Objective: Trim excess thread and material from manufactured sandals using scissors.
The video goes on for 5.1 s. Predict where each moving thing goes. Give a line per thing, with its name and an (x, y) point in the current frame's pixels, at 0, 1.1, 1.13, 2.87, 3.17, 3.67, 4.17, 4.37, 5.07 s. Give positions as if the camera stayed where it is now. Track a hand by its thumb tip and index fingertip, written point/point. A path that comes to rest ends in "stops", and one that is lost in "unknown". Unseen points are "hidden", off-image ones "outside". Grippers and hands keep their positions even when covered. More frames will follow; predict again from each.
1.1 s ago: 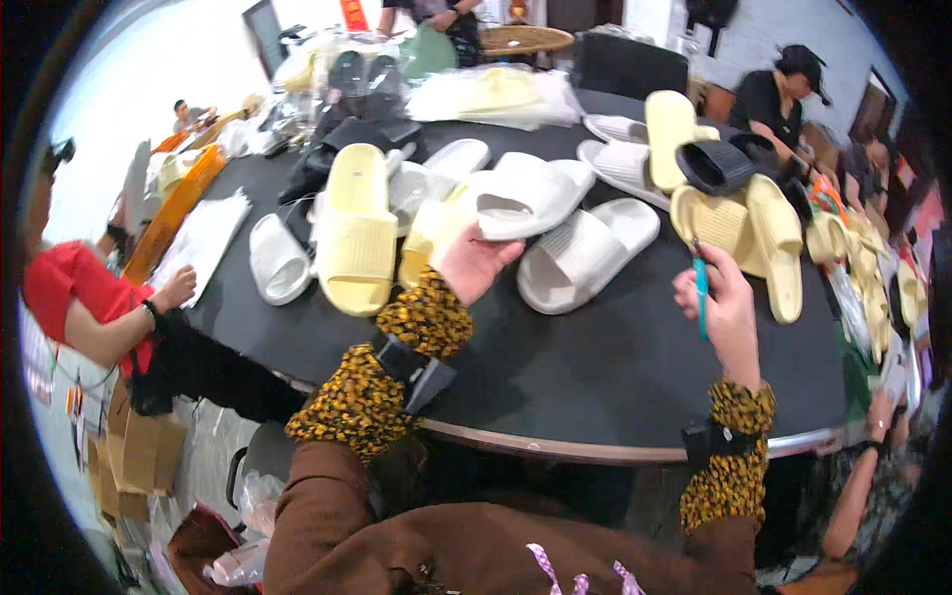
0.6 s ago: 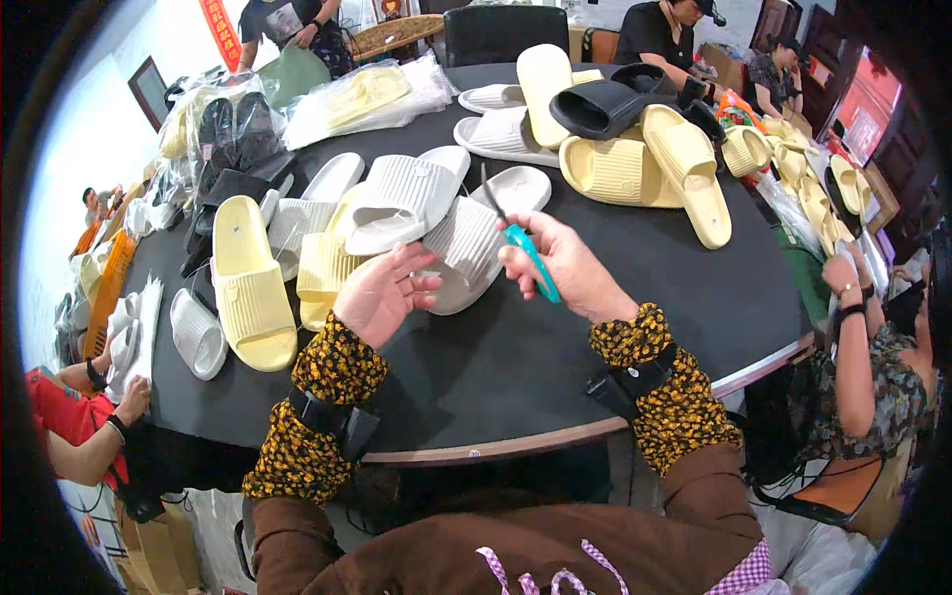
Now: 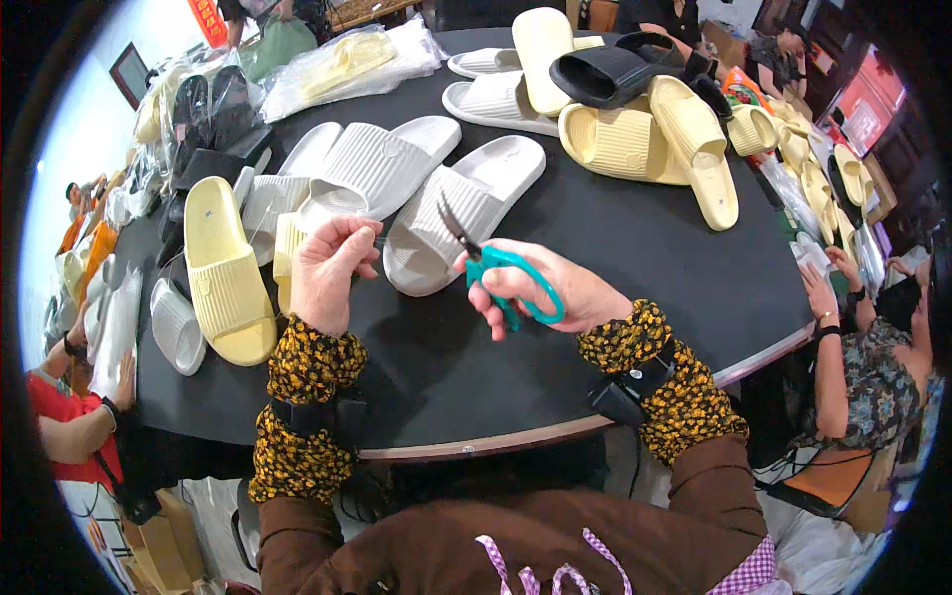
teal-handled scissors: (488, 268) (474, 293) (473, 293) (492, 289) (479, 290) (524, 223) (524, 213) (526, 214) (522, 201)
light gray ribbed sandal: hidden hidden hidden (343, 120) (343, 120) (343, 120) (298, 73) (287, 76) (263, 122)
left hand: (366, 230)/(370, 229) (367, 233)/(372, 235) (364, 233)/(370, 234) (219, 476)/(213, 472) (173, 389)/(162, 374) (311, 148)/(326, 98) (249, 74)/(241, 87) (223, 90)/(230, 107) (248, 166)/(255, 173)
right hand: (486, 276)/(462, 269) (462, 299)/(459, 310) (464, 297)/(463, 309) (477, 305)/(459, 300) (476, 304)/(462, 301) (511, 231)/(499, 220) (515, 223)/(505, 212) (517, 223)/(508, 213) (509, 213)/(520, 187)

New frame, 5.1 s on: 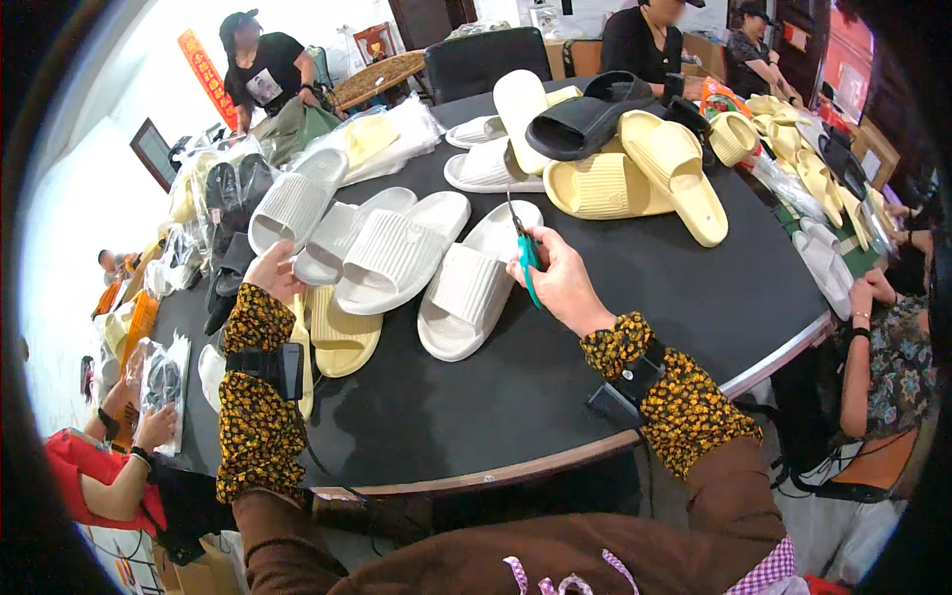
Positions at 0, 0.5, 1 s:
teal-handled scissors: (525, 250) (515, 240) (557, 227)
light gray ribbed sandal: (297, 202) (323, 177) (324, 138)
left hand: (289, 241)/(295, 247) (314, 241)/(319, 231) (307, 207)/(312, 198)
right hand: (514, 262)/(523, 238) (500, 254)/(510, 230) (538, 226)/(549, 203)

